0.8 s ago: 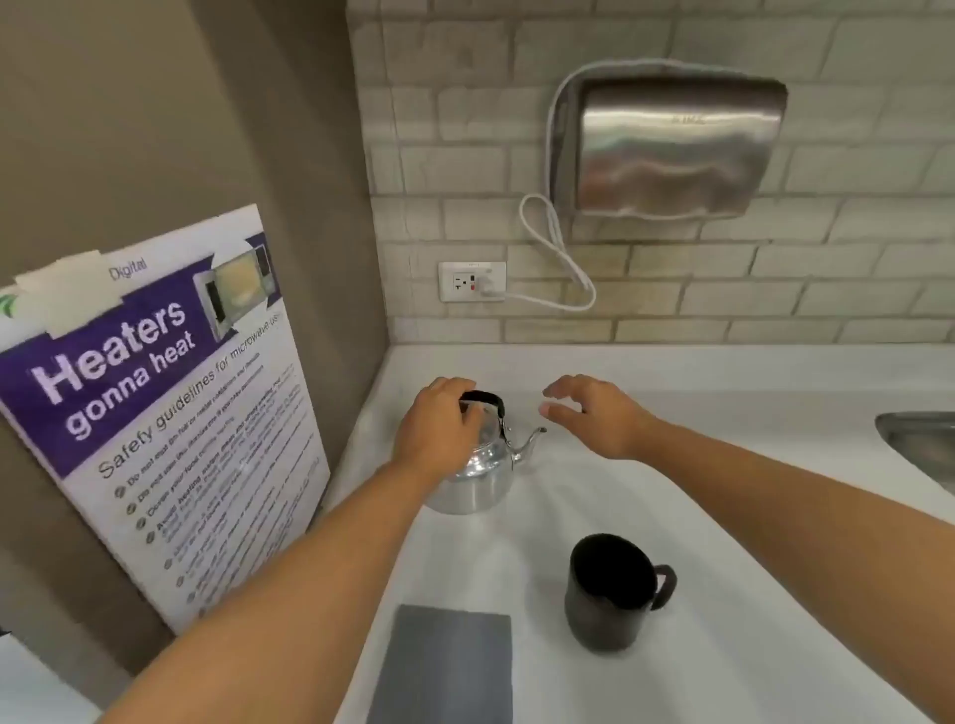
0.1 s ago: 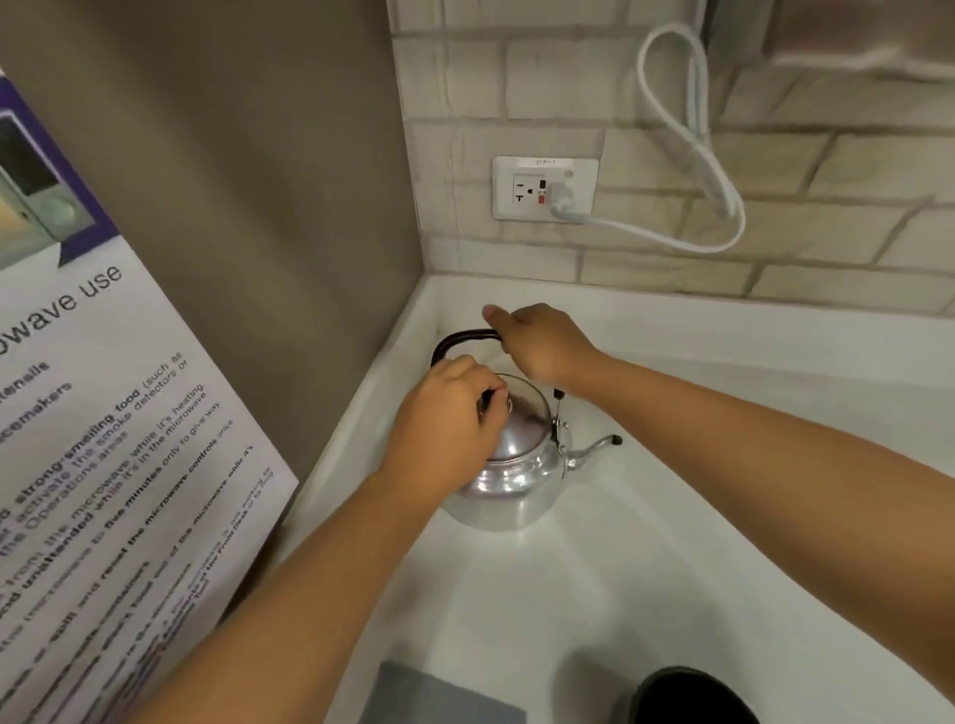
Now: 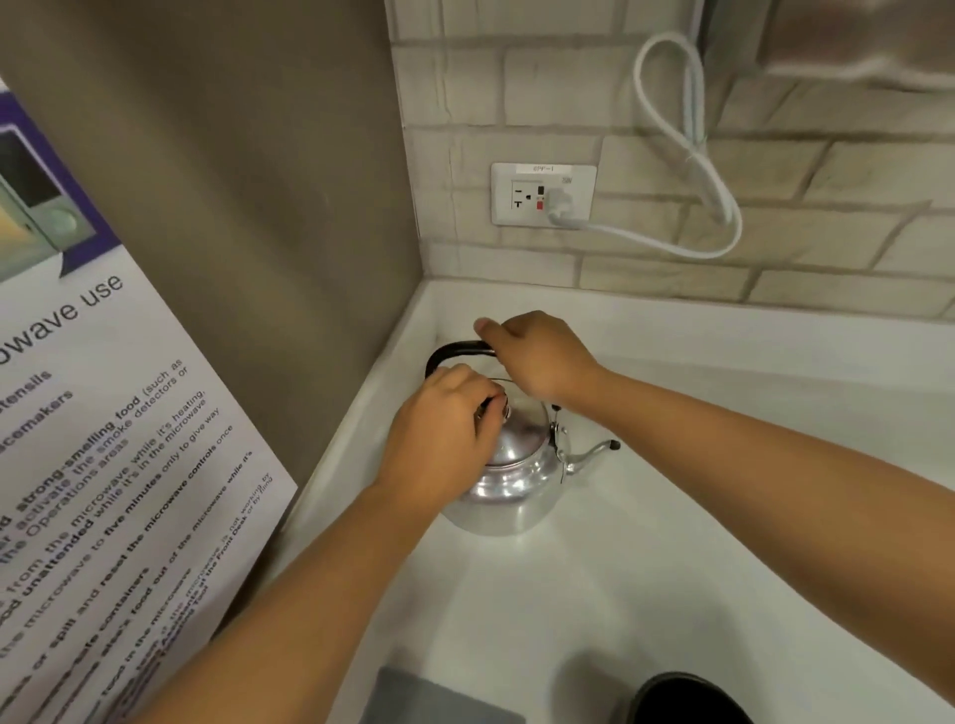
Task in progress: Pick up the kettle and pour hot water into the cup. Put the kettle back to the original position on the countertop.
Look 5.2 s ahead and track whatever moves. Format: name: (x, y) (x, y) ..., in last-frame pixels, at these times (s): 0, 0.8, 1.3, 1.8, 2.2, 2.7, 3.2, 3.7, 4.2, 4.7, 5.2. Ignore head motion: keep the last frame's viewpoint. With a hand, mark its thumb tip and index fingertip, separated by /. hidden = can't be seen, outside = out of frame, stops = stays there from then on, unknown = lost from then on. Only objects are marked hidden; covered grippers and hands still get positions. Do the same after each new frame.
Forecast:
silver kettle with black handle: (503, 460) (413, 559) outside outside outside outside outside outside (439, 710) (487, 518) (489, 478)
left hand: (496, 400)/(496, 403) (347, 325)/(330, 420) (412, 494)/(365, 625) (531, 534)/(487, 571) (551, 510)/(495, 562) (566, 486)/(497, 519) (563, 508)/(510, 564) (502, 520)/(447, 584) (397, 410)/(334, 498) (447, 350)/(428, 392) (447, 326)/(448, 379)
right hand: (480, 317)/(519, 360) (616, 335)/(561, 358) outside (795, 716)/outside (793, 708)/outside (788, 705)/outside (787, 707)/outside (789, 714)/outside (795, 618)/(783, 666) (516, 378)/(544, 392) (512, 359)/(533, 369)

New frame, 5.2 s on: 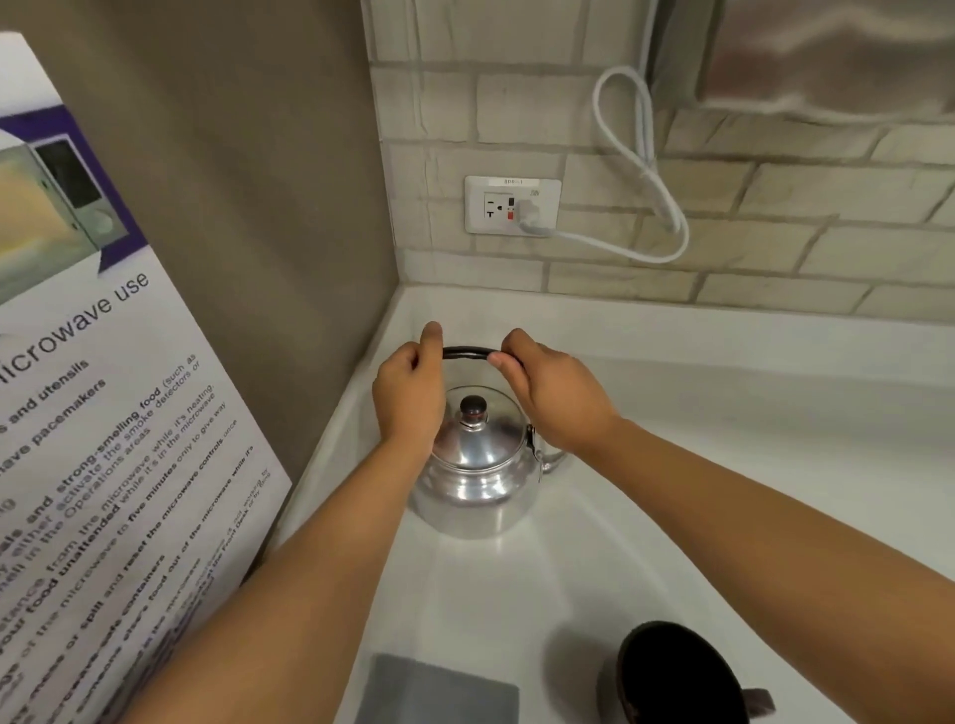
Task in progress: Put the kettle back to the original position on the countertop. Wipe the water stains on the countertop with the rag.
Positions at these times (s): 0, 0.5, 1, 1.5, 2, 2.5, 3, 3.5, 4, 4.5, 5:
gray folded rag: (440, 699) (440, 699) (440, 699) (440, 699) (445, 627) (433, 696) outside (791, 632) outside outside outside
left hand: (432, 326)/(433, 377) (456, 335)/(447, 363) (445, 332)/(430, 381) (492, 559)/(490, 561) (489, 669)/(476, 593) outside/(472, 664) outside outside/(524, 688) outside/(525, 687) outside/(447, 720) outside
right hand: (495, 354)/(513, 364) (500, 348)/(523, 383) (503, 360)/(517, 380) (654, 516)/(638, 476) outside outside outside (780, 670)/(764, 595) outside outside/(491, 716) outside

